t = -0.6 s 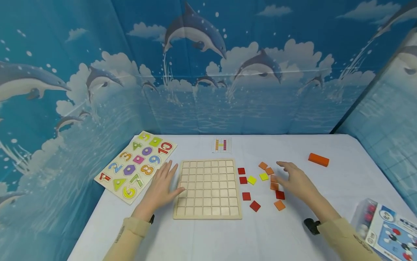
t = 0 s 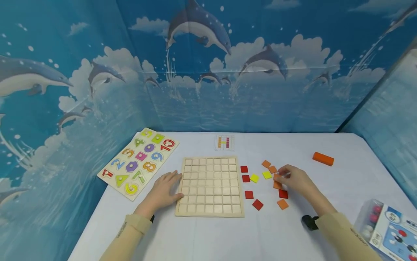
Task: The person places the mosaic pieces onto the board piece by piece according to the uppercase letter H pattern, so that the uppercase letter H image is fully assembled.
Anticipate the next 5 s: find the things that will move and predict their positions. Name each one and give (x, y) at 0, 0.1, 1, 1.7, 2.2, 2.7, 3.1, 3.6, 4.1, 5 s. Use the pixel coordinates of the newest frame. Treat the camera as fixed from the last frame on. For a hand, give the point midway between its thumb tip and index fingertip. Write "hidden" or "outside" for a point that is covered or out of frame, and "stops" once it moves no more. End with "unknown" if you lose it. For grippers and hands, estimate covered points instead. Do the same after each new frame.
orange square tile: (277, 177) (277, 177) (279, 177) (249, 166) (200, 164) (196, 167) stops
right hand: (283, 175) (283, 176) (284, 178) (255, 166) (205, 163) (202, 165) (202, 167) (223, 153) (274, 155) (280, 164)

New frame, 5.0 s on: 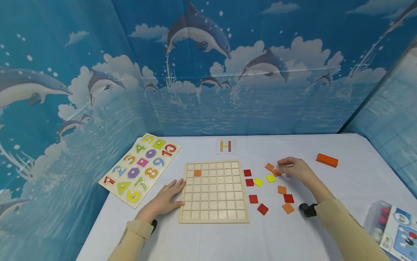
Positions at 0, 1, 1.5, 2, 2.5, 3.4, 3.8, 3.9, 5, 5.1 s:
orange square tile: (276, 173) (279, 175) (274, 170) (220, 170) (197, 176) (197, 181) stops
right hand: (283, 166) (283, 174) (278, 171) (226, 169) (203, 175) (202, 181) (202, 182) (203, 182) (264, 173) (274, 174)

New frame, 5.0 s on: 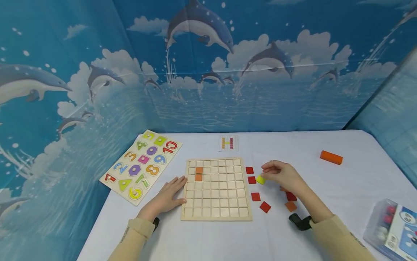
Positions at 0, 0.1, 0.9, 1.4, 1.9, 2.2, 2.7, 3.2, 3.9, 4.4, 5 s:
orange square tile: (282, 188) (282, 188) (282, 188) (284, 187) (285, 187) (285, 187) (280, 186) (232, 177) (199, 182) stops
right hand: (267, 172) (277, 172) (290, 181) (289, 185) (289, 187) (289, 188) (282, 187) (236, 178) (206, 182) stops

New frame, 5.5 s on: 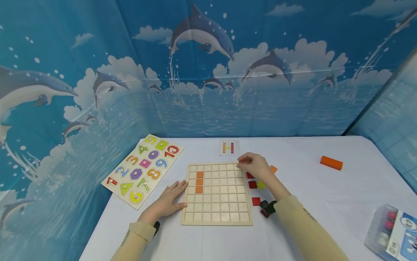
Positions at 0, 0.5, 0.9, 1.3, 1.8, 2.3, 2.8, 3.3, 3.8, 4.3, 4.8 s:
orange square tile: (274, 169) (274, 169) (274, 169) (274, 169) (272, 169) (272, 169) (266, 166) (223, 185) (202, 194) (198, 197) (197, 197)
right hand: (244, 163) (278, 157) (280, 157) (279, 159) (277, 165) (278, 169) (270, 166) (229, 184) (207, 193) (205, 197) (206, 196)

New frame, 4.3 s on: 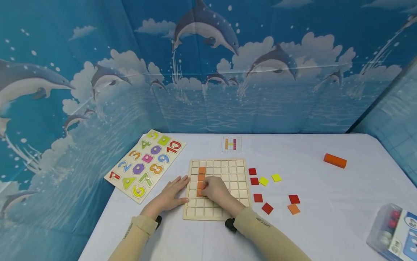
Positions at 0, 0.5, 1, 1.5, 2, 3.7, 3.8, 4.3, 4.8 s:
orange square tile: (294, 209) (294, 209) (294, 209) (294, 209) (294, 209) (293, 210) (292, 210) (278, 205) (230, 196)
right hand: (207, 193) (208, 193) (228, 185) (271, 185) (299, 195) (300, 210) (299, 210) (283, 206) (237, 197)

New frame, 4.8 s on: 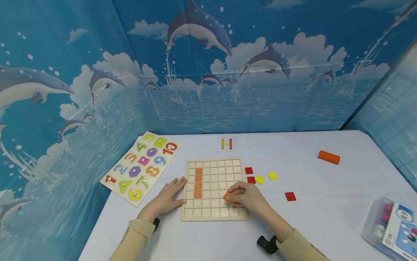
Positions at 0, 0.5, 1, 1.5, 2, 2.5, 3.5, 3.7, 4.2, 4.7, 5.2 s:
orange square tile: (227, 196) (200, 198) (198, 203) stops
right hand: (234, 196) (206, 197) (204, 201) (202, 201) (204, 201) (229, 180) (278, 167) (278, 168) (277, 173) (279, 176) (279, 179)

